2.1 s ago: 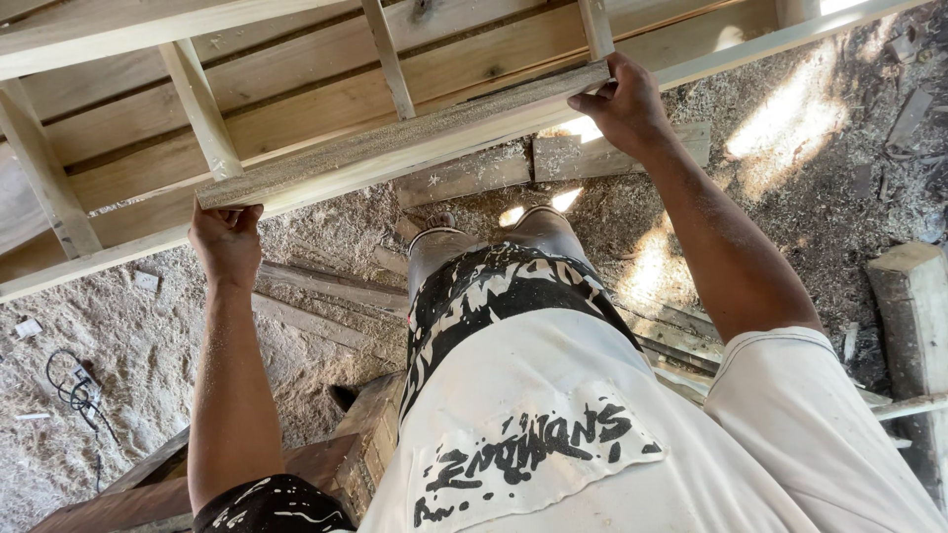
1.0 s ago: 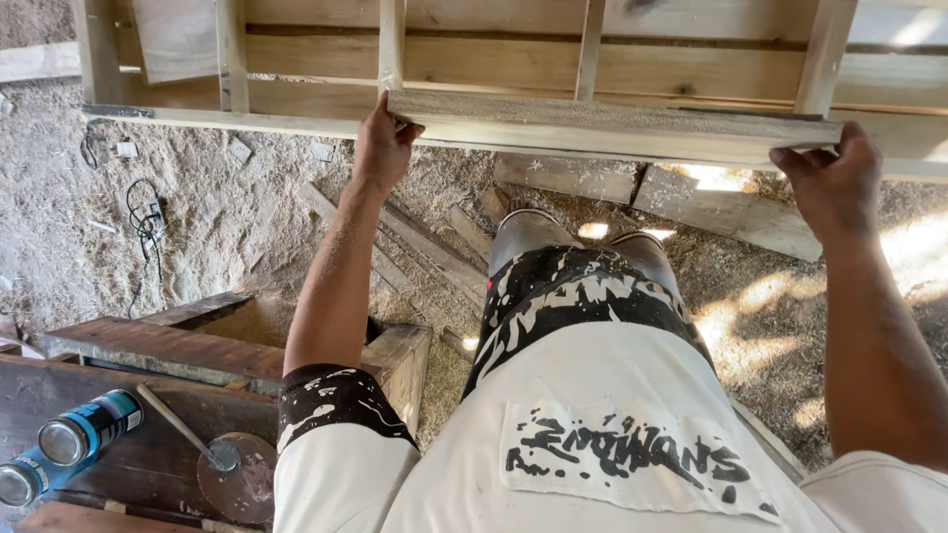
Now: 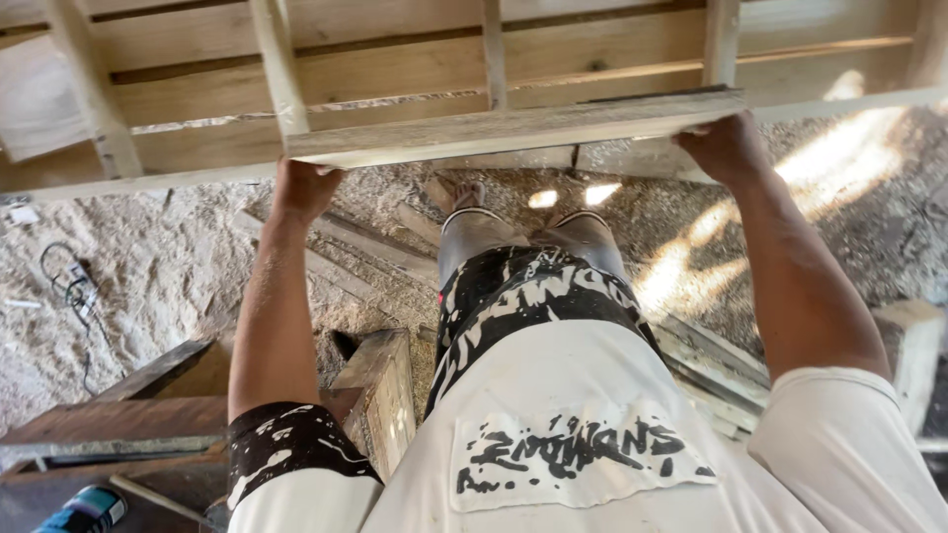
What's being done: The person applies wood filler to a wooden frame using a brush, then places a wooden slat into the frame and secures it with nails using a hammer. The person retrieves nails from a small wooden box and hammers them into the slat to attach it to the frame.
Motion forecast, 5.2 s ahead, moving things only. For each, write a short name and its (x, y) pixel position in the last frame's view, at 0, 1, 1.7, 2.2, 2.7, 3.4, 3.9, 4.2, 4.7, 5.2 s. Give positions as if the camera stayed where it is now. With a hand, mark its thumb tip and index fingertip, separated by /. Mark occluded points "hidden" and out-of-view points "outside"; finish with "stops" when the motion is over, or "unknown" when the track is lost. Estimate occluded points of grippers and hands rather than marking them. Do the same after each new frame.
short pale wooden board with angled ends: (515, 129) (492, 143) (504, 148) (508, 150) (522, 143) (487, 147) stops
left hand: (356, 158)/(345, 135) (337, 163)/(322, 147) (326, 177)/(326, 153) (321, 183)/(332, 148) (302, 190)/(302, 143) (460, 308)/(457, 310) (696, 314)/(682, 314) (847, 415)/(839, 410) (820, 505)/(802, 486) (516, 365)/(507, 380)
right hand: (658, 126)/(671, 96) (637, 121)/(649, 96) (645, 139)/(651, 121) (667, 144)/(655, 115) (707, 137)/(681, 105) (625, 290)/(624, 303) (608, 283)/(621, 303) (594, 281)/(607, 292) (606, 303)/(615, 320) (637, 367)/(630, 378)

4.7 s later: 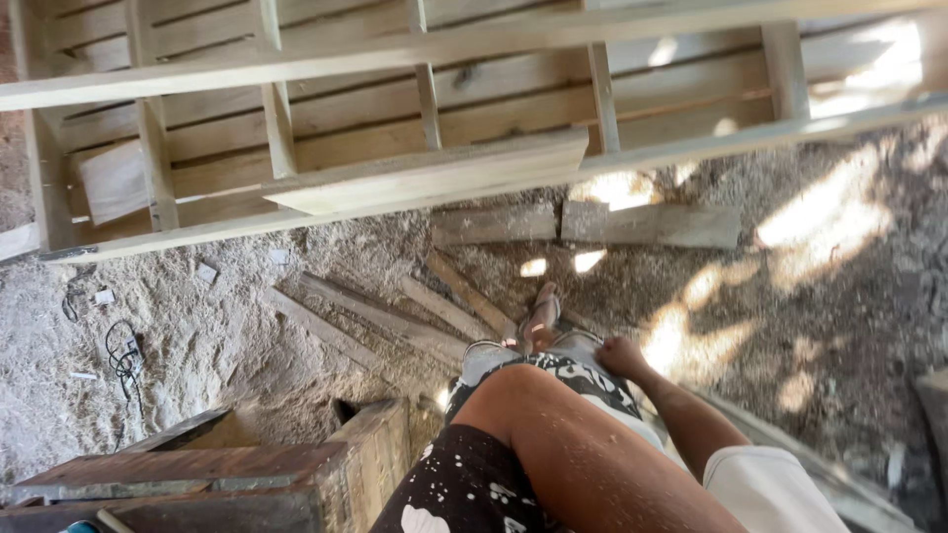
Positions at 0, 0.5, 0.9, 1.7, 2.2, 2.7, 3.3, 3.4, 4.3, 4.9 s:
short pale wooden board with angled ends: (434, 175) (434, 175) (434, 175) (434, 175) (434, 175) (434, 175) (434, 175) (434, 175) (453, 168) (465, 175)
left hand: (764, 487)/(754, 477) (500, 409)/(495, 430) (476, 436)/(480, 428) (362, 299)/(377, 292) (298, 241)/(301, 217) (307, 284)/(308, 256) (303, 313)/(300, 277) (302, 304)/(301, 267) (324, 232)/(331, 194) (341, 238)/(343, 192)
right hand: (585, 341)/(596, 359) (628, 412)/(624, 428) (625, 407)/(630, 426) (614, 192)/(608, 179) (607, 196)/(588, 150) (638, 187)/(617, 148) (628, 186)/(607, 151) (618, 187)/(595, 150) (622, 178)/(613, 141) (628, 188)/(616, 133)

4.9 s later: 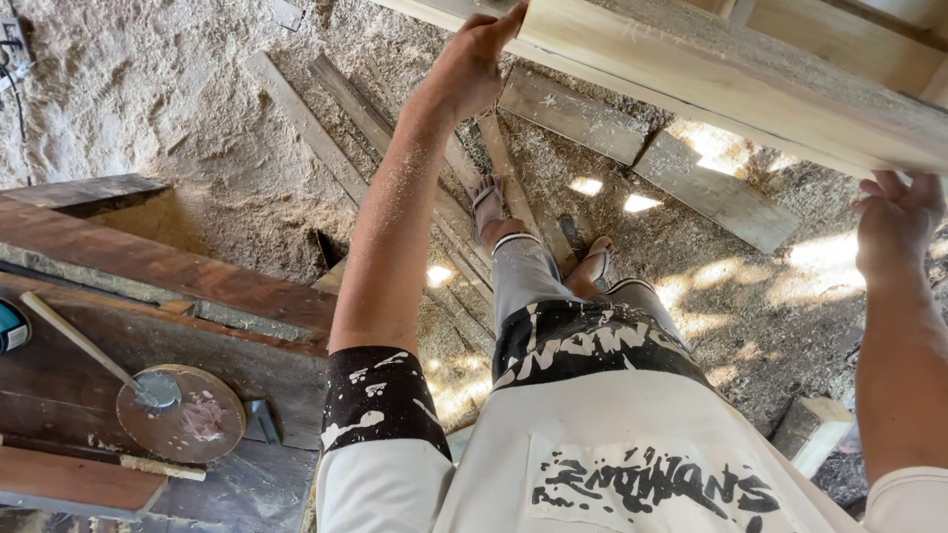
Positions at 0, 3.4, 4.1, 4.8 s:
short pale wooden board with angled ends: (736, 81) (708, 91) (725, 88) (711, 61)
left hand: (483, 63)/outside (452, 76)/outside (454, 74)/outside (469, 181)/(469, 141)
right hand: (863, 197)/(914, 126) (861, 208)/(854, 165) (868, 195)/(853, 152) (772, 268)/(757, 275)

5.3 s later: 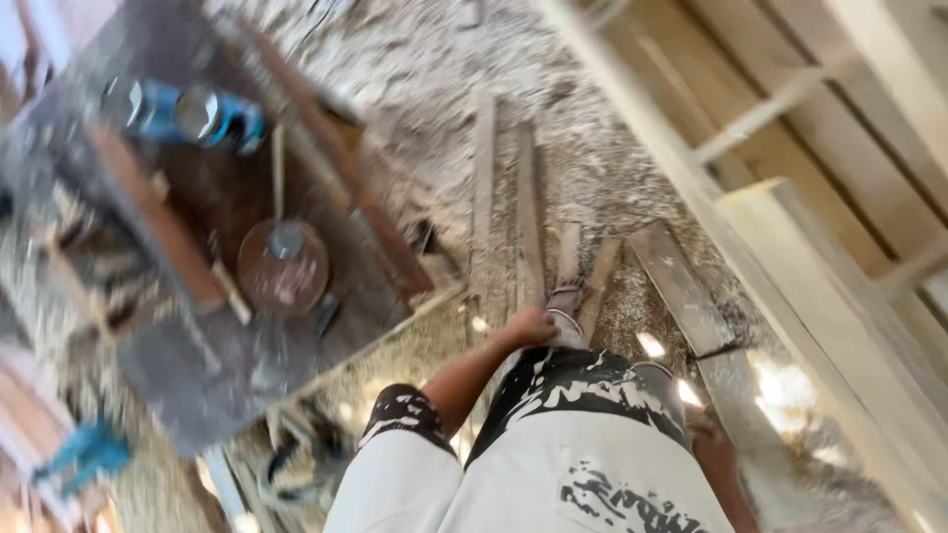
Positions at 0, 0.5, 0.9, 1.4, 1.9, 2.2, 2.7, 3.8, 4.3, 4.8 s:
left hand: (563, 331)/(558, 323) (505, 377)/(507, 381) (482, 375)/(484, 384) (442, 249)/(440, 261) (422, 194)/(420, 191) (393, 117)/(404, 132) (352, 20)/(356, 28) outside outside outside
right hand: (691, 424)/(685, 412) (677, 328)/(676, 336) (654, 344)/(675, 369) (574, 233)/(581, 256) (531, 136)/(541, 153) (496, 76)/(506, 76) outside outside outside outside

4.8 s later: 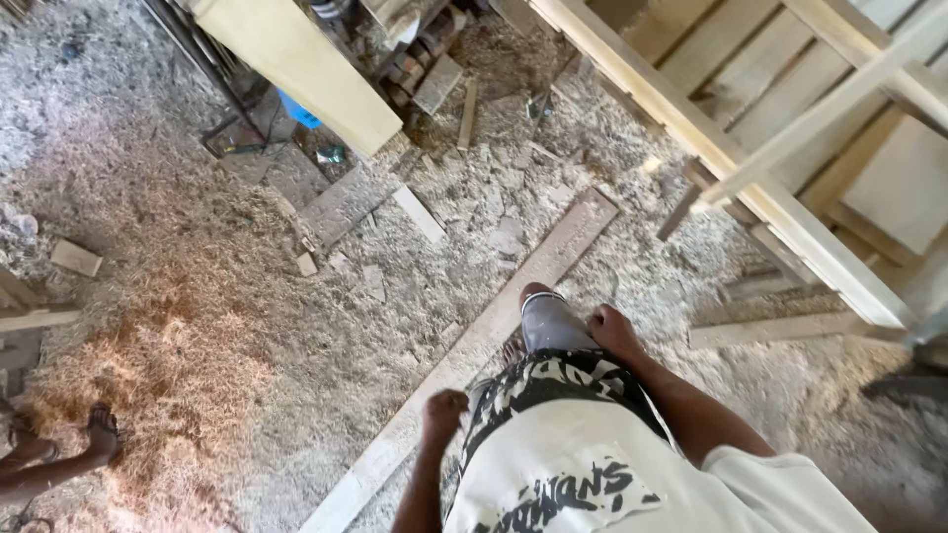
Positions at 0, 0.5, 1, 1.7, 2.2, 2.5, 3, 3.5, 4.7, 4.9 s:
left hand: (468, 392)/(467, 387) (416, 274)/(419, 277) (384, 197)/(385, 197) (389, 60)/(390, 66) (379, 61)/(386, 71) (403, 45)/(409, 78) (364, 143)/(392, 178) (365, 241)/(400, 259) outside/(355, 524) outside
right hand: (581, 306)/(584, 308) (512, 92)/(511, 115) outside/(509, 3) (560, 15)/(565, 12) (563, 22)/(561, 22) (568, 29)/(568, 30) outside (362, 133)/(348, 119) (169, 487)/(182, 466) outside

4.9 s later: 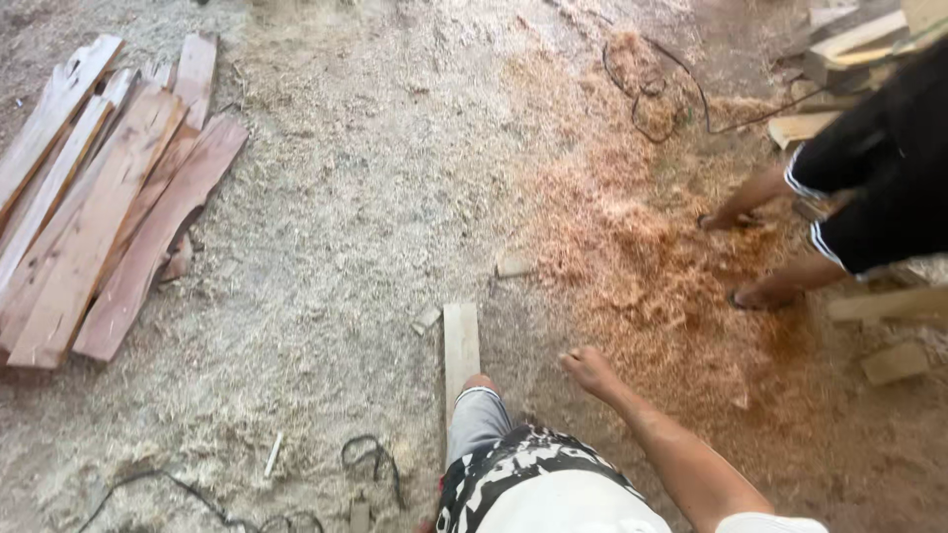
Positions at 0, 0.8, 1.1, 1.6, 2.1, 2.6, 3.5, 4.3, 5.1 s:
left hand: (450, 477)/(450, 483) outside (502, 8)/(503, 17) outside outside outside outside outside outside
right hand: (554, 353)/(565, 372) (610, 139)/(608, 152) outside outside outside outside outside outside outside

